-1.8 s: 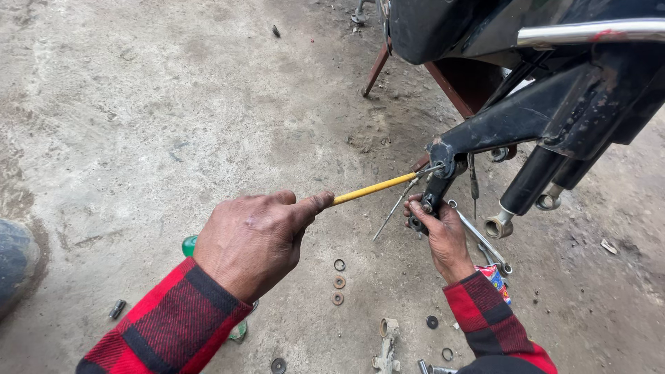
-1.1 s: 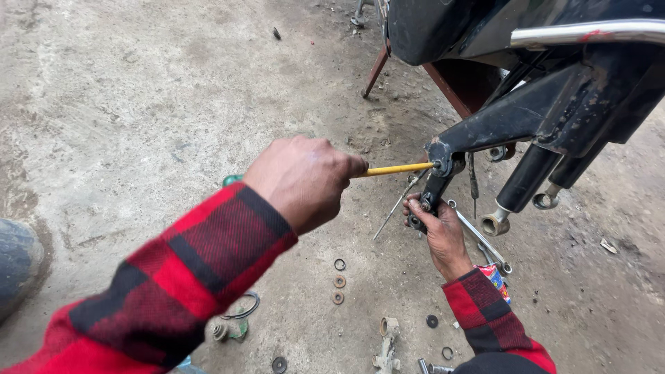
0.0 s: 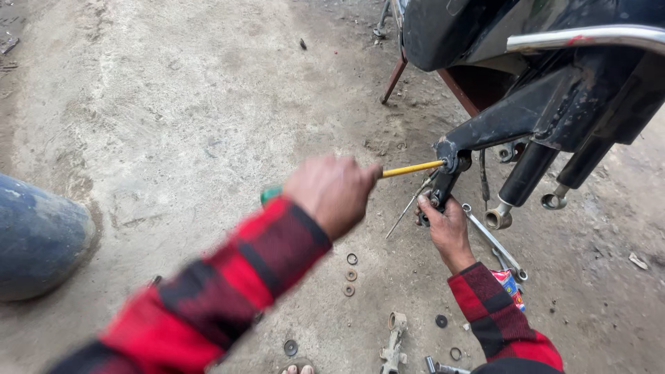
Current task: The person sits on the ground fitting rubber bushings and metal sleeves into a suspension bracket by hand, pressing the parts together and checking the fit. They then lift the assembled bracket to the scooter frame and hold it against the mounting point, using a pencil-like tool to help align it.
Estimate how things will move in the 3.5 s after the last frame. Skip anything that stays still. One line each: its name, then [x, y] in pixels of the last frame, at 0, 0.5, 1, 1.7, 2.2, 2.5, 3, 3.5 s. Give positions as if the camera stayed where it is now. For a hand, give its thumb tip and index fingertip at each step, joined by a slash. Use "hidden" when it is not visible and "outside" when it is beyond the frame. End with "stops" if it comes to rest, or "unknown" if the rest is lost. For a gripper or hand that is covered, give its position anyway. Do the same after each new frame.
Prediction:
yellow screwdriver with green handle: [364, 178] [359, 180] [368, 173] [309, 175] [299, 276] [313, 278] [322, 296] [322, 296]
left hand: [363, 181]/[366, 181] [361, 176]/[356, 181] [387, 180]/[376, 193] [299, 180]/[302, 184] [296, 281]/[294, 275] [302, 281]/[303, 274] [380, 348]/[377, 330] [379, 373]/[376, 361]
right hand: [421, 198]/[421, 199] [422, 199]/[423, 201] [423, 198]/[424, 201] [421, 198]/[424, 194] [416, 351]/[418, 341] outside [404, 364]/[406, 348] [421, 369]/[420, 354]

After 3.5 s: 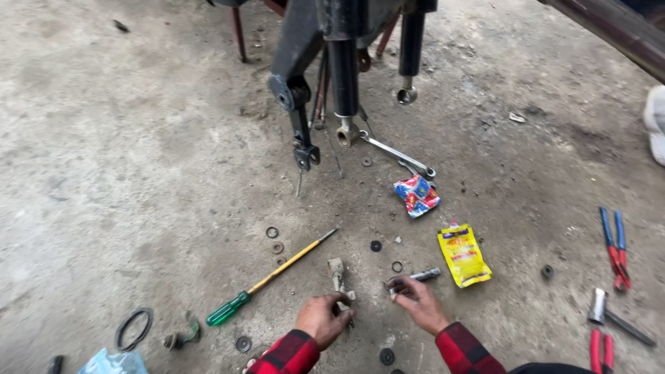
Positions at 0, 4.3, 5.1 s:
left hand: [352, 314]/[347, 305] [390, 282]/[398, 270] [390, 293]/[398, 275]
right hand: [385, 291]/[380, 279] outside outside

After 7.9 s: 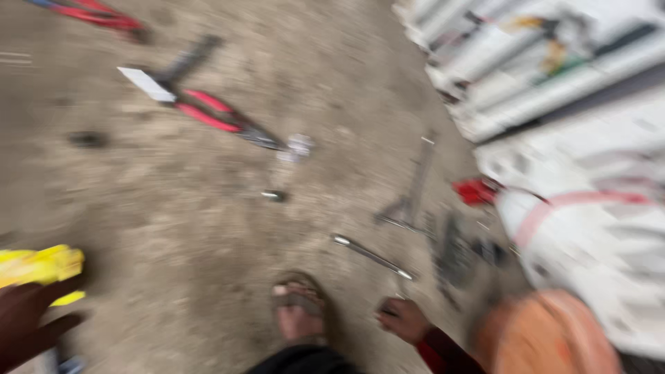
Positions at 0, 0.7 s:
small dark bushing: [387, 311] [225, 249]
left hand: [89, 316]/[85, 287] outside
right hand: [375, 313]/[379, 317] [222, 259]/[224, 256]

